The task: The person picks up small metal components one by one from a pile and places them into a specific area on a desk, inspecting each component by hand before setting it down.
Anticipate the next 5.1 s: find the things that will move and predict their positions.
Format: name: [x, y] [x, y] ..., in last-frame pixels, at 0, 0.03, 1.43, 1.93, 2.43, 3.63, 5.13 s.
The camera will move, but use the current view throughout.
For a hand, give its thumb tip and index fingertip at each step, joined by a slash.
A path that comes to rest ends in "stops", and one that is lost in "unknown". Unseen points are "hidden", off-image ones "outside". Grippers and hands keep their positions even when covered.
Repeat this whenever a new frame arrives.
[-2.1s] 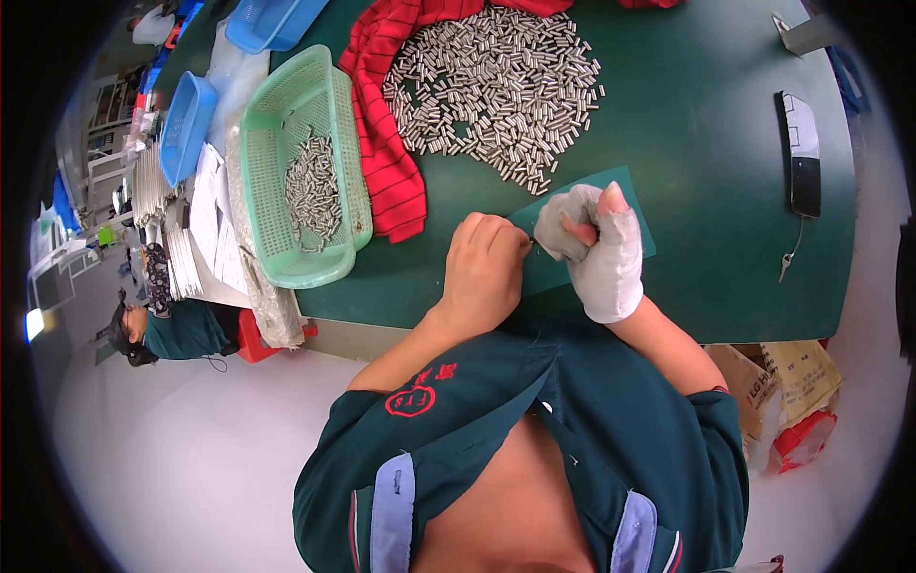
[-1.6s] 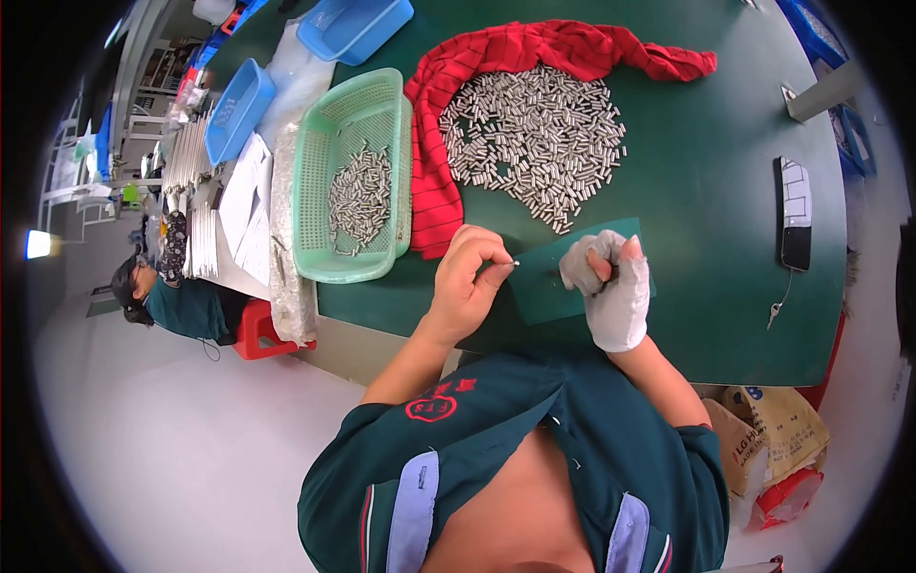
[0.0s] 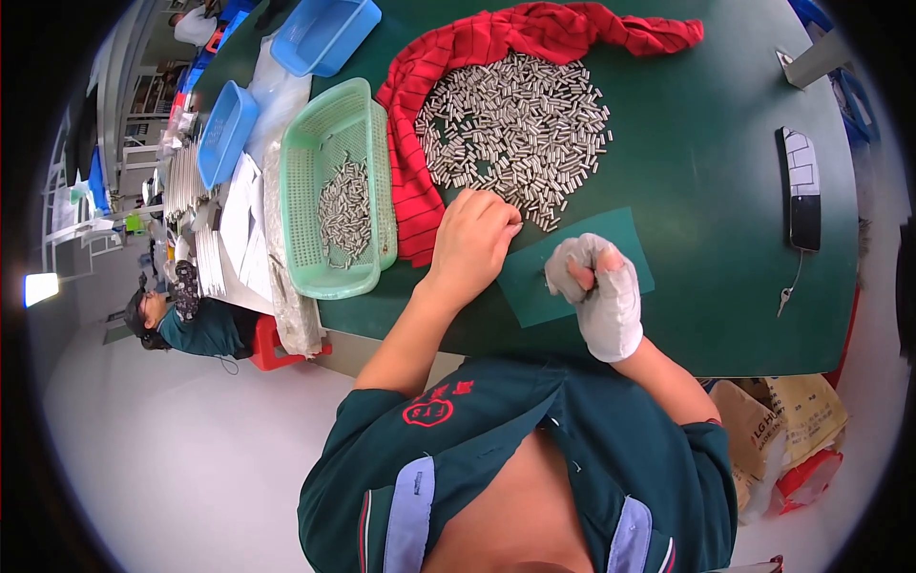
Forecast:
left hand: [510, 226]/[509, 221] [510, 225]/[509, 220] [525, 272]/[525, 269] [526, 273]/[525, 270] [527, 273]/[524, 270] [519, 266]/[512, 264] [517, 216]/[512, 211]
right hand: [612, 247]/[582, 285] [613, 247]/[585, 285] [645, 217]/[602, 268] [637, 218]/[599, 269] [635, 220]/[596, 270] [622, 258]/[586, 291] [605, 281]/[570, 298]

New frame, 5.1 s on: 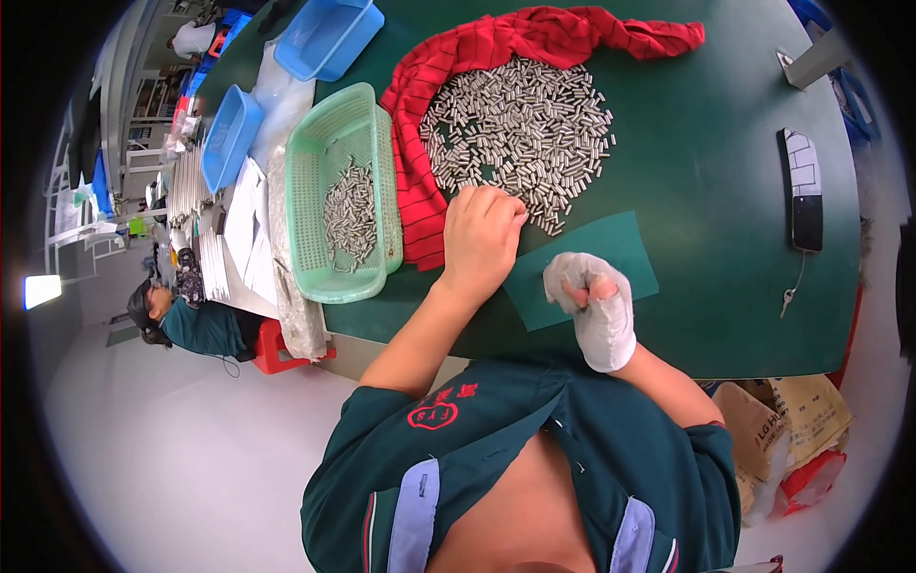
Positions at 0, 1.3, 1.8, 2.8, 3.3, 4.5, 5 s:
small silver metal cylinder: hidden [522, 256] [527, 270] [537, 270] [537, 271] hidden hidden
left hand: [521, 220]/[517, 215] [514, 258]/[510, 255] [521, 266]/[518, 257] [525, 275]/[524, 269] stops
right hand: [609, 284]/[575, 301] [615, 273]/[588, 296] [622, 255]/[591, 290] [645, 217]/[602, 270] [636, 219]/[596, 268] [614, 215]/[588, 269] [599, 230]/[568, 277]

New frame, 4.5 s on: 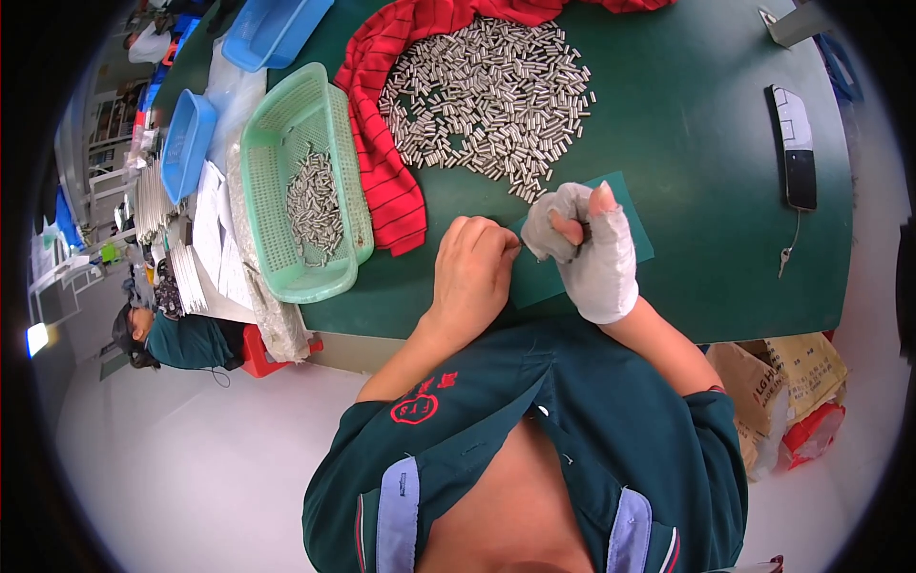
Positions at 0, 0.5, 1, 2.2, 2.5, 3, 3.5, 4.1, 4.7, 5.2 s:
small silver metal cylinder: hidden hidden [497, 239] [452, 253] [372, 224] hidden hidden hidden hidden hidden
left hand: [509, 249]/[507, 243] [510, 247]/[508, 243] [492, 243]/[481, 238] [453, 253]/[439, 251] [368, 227]/[356, 226] [491, 198]/[485, 189] [506, 185]/[503, 179] [483, 218]/[478, 216] [477, 215]/[476, 214] [492, 226]/[489, 222]
right hand: [605, 179]/[578, 239] [589, 196]/[556, 248] [614, 234]/[582, 265] [619, 250]/[584, 270] [620, 250]/[581, 267] [621, 248]/[582, 268] [621, 249]/[583, 271] [624, 251]/[581, 271] [624, 243]/[586, 269] [636, 217]/[590, 256]

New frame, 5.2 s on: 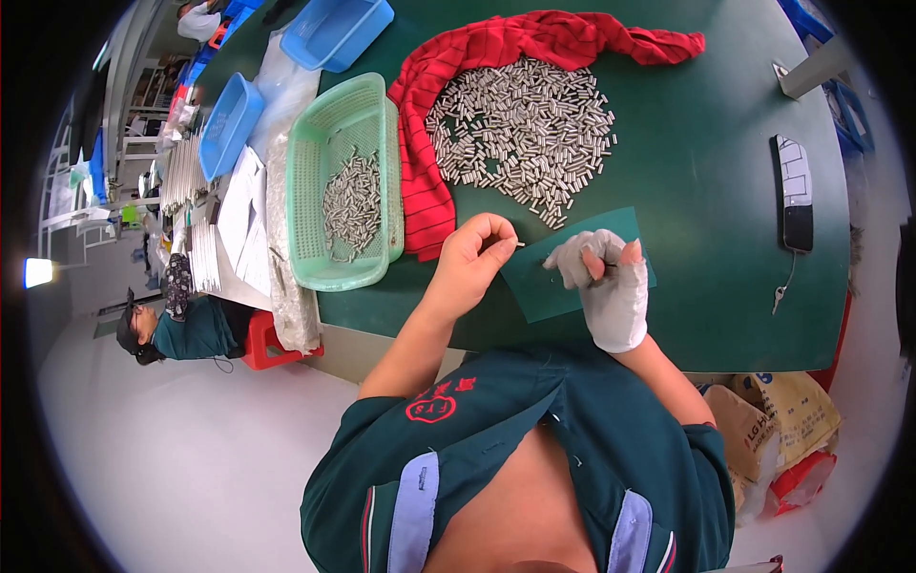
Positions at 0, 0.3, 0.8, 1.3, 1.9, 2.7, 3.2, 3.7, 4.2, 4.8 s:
small silver metal cylinder: [520, 245] [534, 257] [534, 260] [533, 259] [532, 259] [534, 259] [535, 259] [529, 254] [515, 259] [348, 244]
left hand: [513, 245]/[511, 241] [526, 255]/[522, 252] [524, 261]/[523, 255] [523, 260]/[523, 256] [524, 260]/[523, 256] [524, 261]/[523, 255] [527, 261]/[525, 258] [519, 253]/[513, 250] [508, 257]/[503, 255] [364, 220]/[360, 218]
right hand: [642, 239]/[600, 276] [663, 228]/[613, 270] [644, 203]/[599, 253] [639, 201]/[596, 252] [636, 200]/[598, 253] [630, 202]/[592, 256] [614, 206]/[578, 261] [593, 207]/[568, 243] [524, 260]/[523, 260] [543, 264]/[545, 262]

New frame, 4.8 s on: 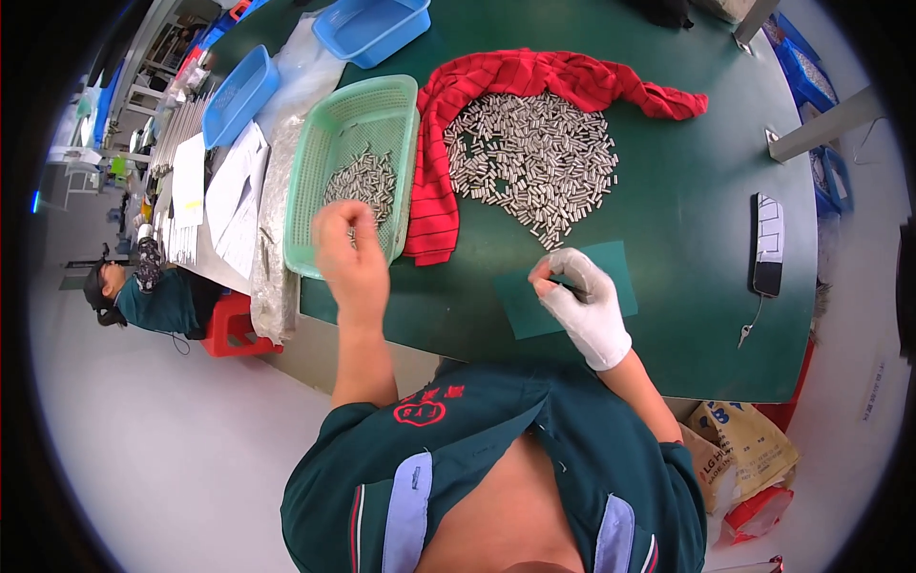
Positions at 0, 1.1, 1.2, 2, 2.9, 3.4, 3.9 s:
thin dark metal hand tool: hidden [543, 275] [543, 275] [562, 276] [555, 269] stops
small silver metal cylinder: hidden [522, 252] [522, 253] hidden [528, 280] hidden hidden
left hand: [372, 216]/[369, 213] [517, 251]/[518, 249] [516, 252]/[517, 250] [520, 279]/[526, 271] [516, 284]/[518, 277] unknown
right hand: [539, 283]/[540, 281] [573, 283]/[554, 295] [573, 284]/[554, 294] [628, 258]/[595, 272] [650, 235]/[601, 270] [638, 232]/[597, 270] [634, 231]/[594, 271]

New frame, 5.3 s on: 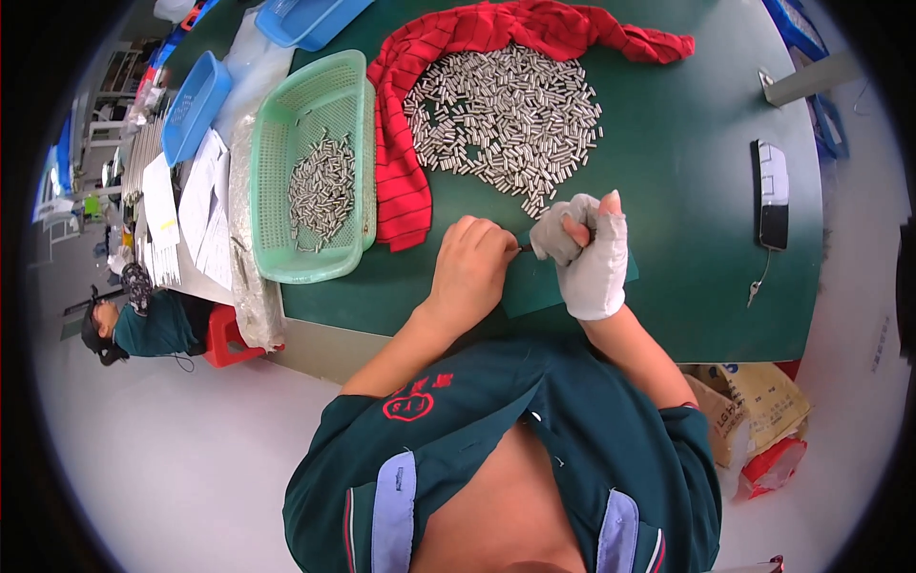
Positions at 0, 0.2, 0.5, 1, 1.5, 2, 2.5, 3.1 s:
thin dark metal hand tool: [527, 248] [523, 252] hidden hidden hidden [523, 263] [550, 259] [556, 256]
small silver metal cylinder: [518, 249] [508, 246] [492, 253] [498, 261] hidden hidden hidden hidden
left hand: [504, 249]/[504, 245] [495, 245]/[490, 241] [484, 252]/[479, 250] [490, 256]/[485, 256] [344, 207]/[337, 205] [494, 235]/[486, 230] [513, 222]/[510, 215] [504, 217]/[506, 210]
right hand: [614, 190]/[579, 244] [599, 209]/[568, 243] [510, 262]/[511, 258] [507, 261]/[509, 259] [524, 252]/[524, 252] [587, 233]/[563, 242] [673, 256]/[586, 250] [655, 257]/[574, 261]

